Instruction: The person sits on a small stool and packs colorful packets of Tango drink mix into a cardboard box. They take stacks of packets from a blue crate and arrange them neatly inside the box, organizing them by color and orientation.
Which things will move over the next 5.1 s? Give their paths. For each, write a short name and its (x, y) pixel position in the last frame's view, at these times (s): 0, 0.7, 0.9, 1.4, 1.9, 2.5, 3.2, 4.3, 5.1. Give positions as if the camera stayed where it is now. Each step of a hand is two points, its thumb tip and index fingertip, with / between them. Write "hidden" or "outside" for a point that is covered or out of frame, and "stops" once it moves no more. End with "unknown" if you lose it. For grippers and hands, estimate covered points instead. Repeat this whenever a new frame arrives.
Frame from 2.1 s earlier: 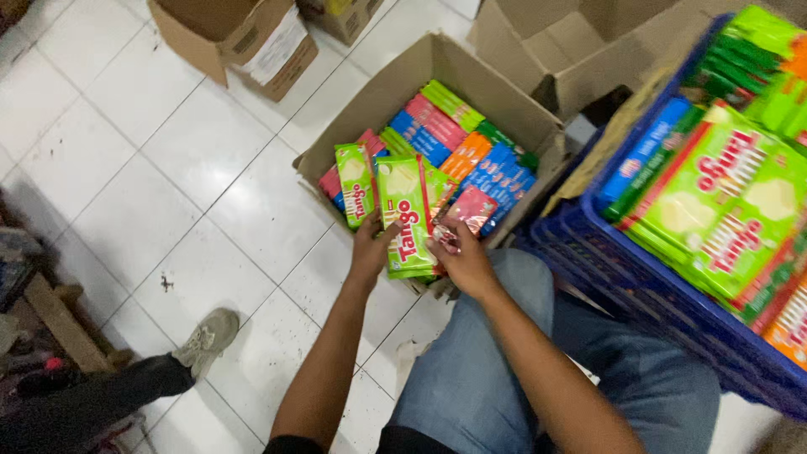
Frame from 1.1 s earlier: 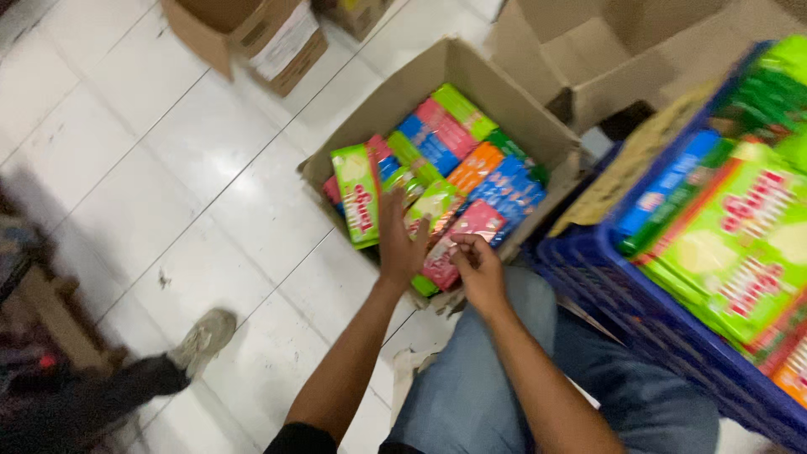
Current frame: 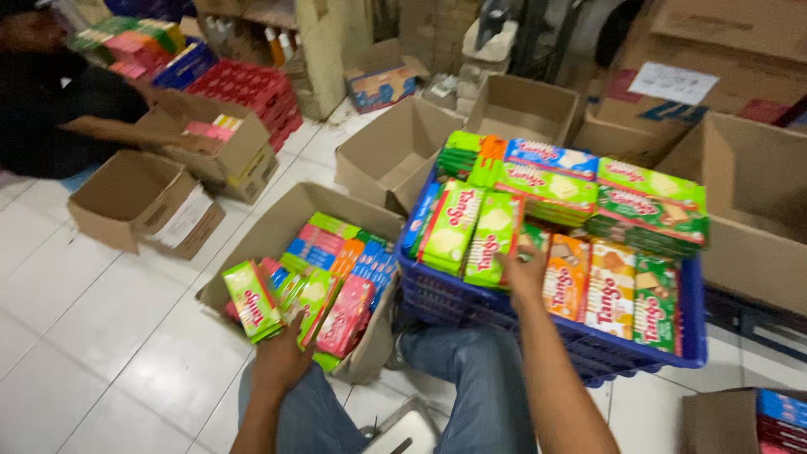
stack of light green Tango packets: (494, 238) (341, 268) (298, 295) (313, 316) (319, 317) (318, 321) (318, 321) hidden hidden
stack of light green Tango packets: (451, 226) (451, 226) (451, 226) (451, 226) (451, 226) (451, 225) (428, 228) (316, 308) (319, 312)
left hand: (315, 344)/(302, 311) (275, 300)/(284, 298) (267, 280)/(275, 294) (293, 296)/(301, 312) (316, 320)/(290, 300) (335, 359)/(330, 329) (330, 346)/(327, 330) (320, 312)/(315, 298) (323, 325)/(322, 306)
right hand: (495, 254)/(513, 248) (334, 285)/(363, 248) (298, 300)/(310, 275) (320, 321)/(320, 303) (345, 292)/(340, 275) (443, 232)/(452, 243) (426, 235)/(435, 233) (337, 303)/(340, 292) (437, 223)/(468, 219)

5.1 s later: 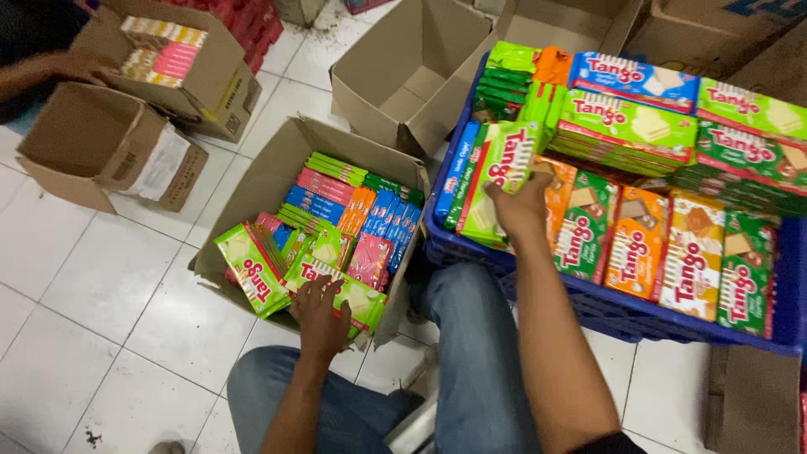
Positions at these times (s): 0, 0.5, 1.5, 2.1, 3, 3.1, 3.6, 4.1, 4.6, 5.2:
stack of light green Tango packets: (338, 291) (346, 333) hidden hidden hidden hidden hidden hidden hidden hidden
stack of light green Tango packets: (498, 180) (552, 186) (341, 292) stops
light green Tango packet: hidden hidden (442, 178) (371, 218) (378, 218) stops
light green Tango packet: hidden hidden hidden (486, 186) (510, 192) (513, 194) (471, 160) (281, 164) (275, 233) (262, 215)
left hand: (344, 306)/(341, 285) (333, 349)/(329, 321) (289, 319)/(282, 302) (305, 257)/(305, 240) (259, 230)/(249, 219) (260, 235)/(250, 224) (269, 236)/(262, 221) (246, 224)/(240, 212) (239, 241)/(234, 228) (272, 217)/(266, 206)
right hand: (485, 185)/(526, 177) (566, 199)/(566, 192) (435, 195)/(449, 169) (376, 216)/(373, 201) (510, 175)/(544, 184) (507, 177)/(539, 184) (477, 160)/(500, 135) (296, 185)/(289, 152) (294, 233)/(303, 218) (311, 219)/(310, 203)

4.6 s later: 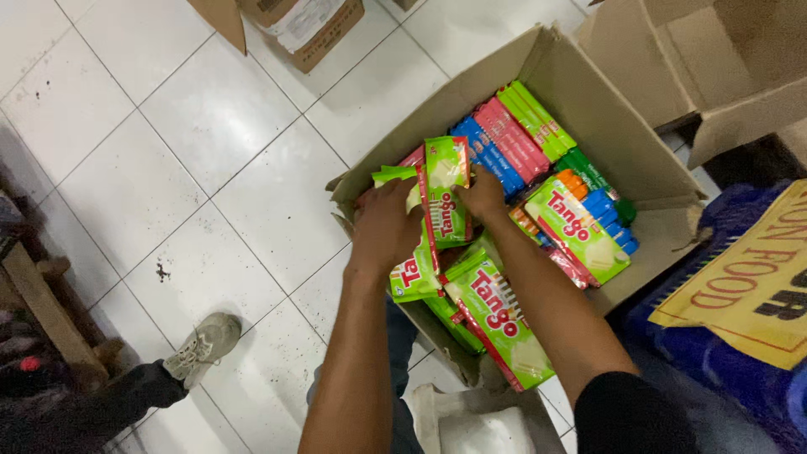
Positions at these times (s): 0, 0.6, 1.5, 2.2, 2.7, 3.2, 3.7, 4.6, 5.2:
light green Tango packet: (445, 189) (479, 195) (502, 222) (486, 207) (470, 207) (469, 204) (470, 215) (475, 212) (489, 200)
dark green Tango packet: outside outside outside outside (529, 269) (537, 278) stops
blue Tango packet: outside outside outside outside outside outside outside (658, 212) (583, 233)
left hand: (424, 208)/(417, 179) (497, 209)/(486, 179) (599, 262)/(588, 226) (500, 248)/(494, 215) (461, 242)/(457, 211) (480, 243)/(475, 212) (472, 258)/(467, 226) (471, 253)/(470, 220) (491, 243)/(487, 210)
right hand: (454, 185)/(470, 168) (536, 227)/(539, 196) outside outside (546, 260)/(539, 244) (560, 275)/(557, 247) outside (653, 253)/(661, 226) (584, 247)/(576, 234)

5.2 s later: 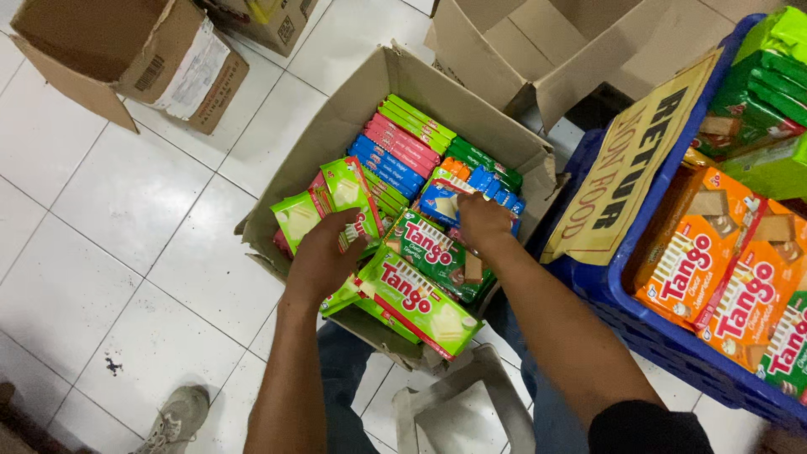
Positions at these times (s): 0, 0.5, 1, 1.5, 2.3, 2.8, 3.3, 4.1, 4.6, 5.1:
stack of light green Tango packets: (419, 300) (419, 300) (414, 294) (430, 253) (475, 162) (472, 159) stops
left hand: (362, 235)/(355, 208) (306, 207)/(298, 194) (321, 212)/(310, 190) (336, 207)/(328, 185) (362, 205)/(352, 186) (370, 202)/(361, 181) (368, 202)/(359, 182) (363, 201)/(356, 179) stops
right hand: (471, 217)/(464, 209) (398, 206)/(400, 203) (386, 316)/(397, 244) (394, 272)/(407, 209) (475, 162)/(479, 155) (478, 164)/(470, 158) (476, 164)/(469, 158) (473, 163)/(476, 164) stops

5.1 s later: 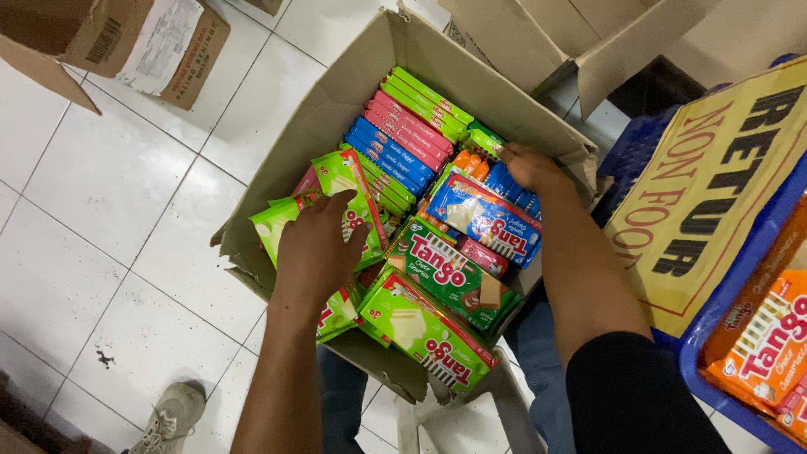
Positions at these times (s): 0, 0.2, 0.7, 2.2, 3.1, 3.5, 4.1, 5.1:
stack of light green Tango packets: (492, 144) (493, 145) (505, 157) stops
dark green Tango packet: (453, 275) (453, 275) (457, 277) (453, 278) (445, 280) (532, 136) (514, 148) (517, 162)
left hand: (363, 224)/(353, 194) (370, 229)/(359, 199) (426, 367)/(472, 322) (444, 377)/(467, 330) (419, 263)/(426, 244) (405, 245)/(397, 177) (431, 252)/(427, 196) (270, 269)/(253, 232)
right hand: (502, 148)/(504, 148) (503, 150)/(509, 148) (484, 218)/(472, 175) (473, 304)/(476, 253) (470, 297)/(457, 263) (537, 150)/(539, 128) (517, 153)/(517, 141) (347, 210)/(384, 192)

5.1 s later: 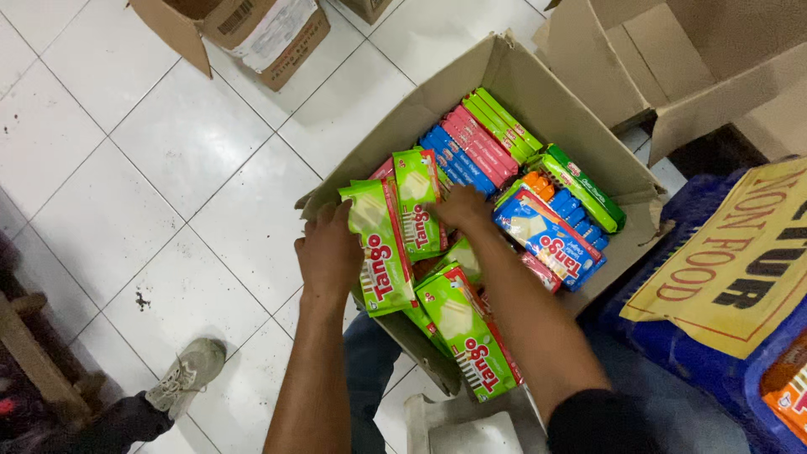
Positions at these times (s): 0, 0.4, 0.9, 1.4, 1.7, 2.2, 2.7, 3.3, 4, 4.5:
light green Tango packet: (419, 202) (418, 170) (490, 198) (469, 203) (496, 206) (560, 136) (604, 160) (586, 168) (593, 169) (593, 176)
left hand: (356, 238)/(348, 203) (367, 238)/(361, 201) (454, 195)/(429, 153) (452, 171)/(386, 170) (490, 201)/(417, 195) (516, 220)/(503, 213) (502, 214)/(484, 212) (489, 210)/(483, 212) (470, 204)/(477, 208) (394, 190)/(389, 186)
right hand: (421, 205)/(453, 197) (427, 196)/(441, 175) (496, 200)/(478, 217) (536, 201)/(505, 219) (528, 195)/(518, 217) (556, 165)/(571, 141) (594, 162)/(604, 148) (578, 186)/(589, 163) (563, 188)/(566, 167) (537, 169)/(536, 151)

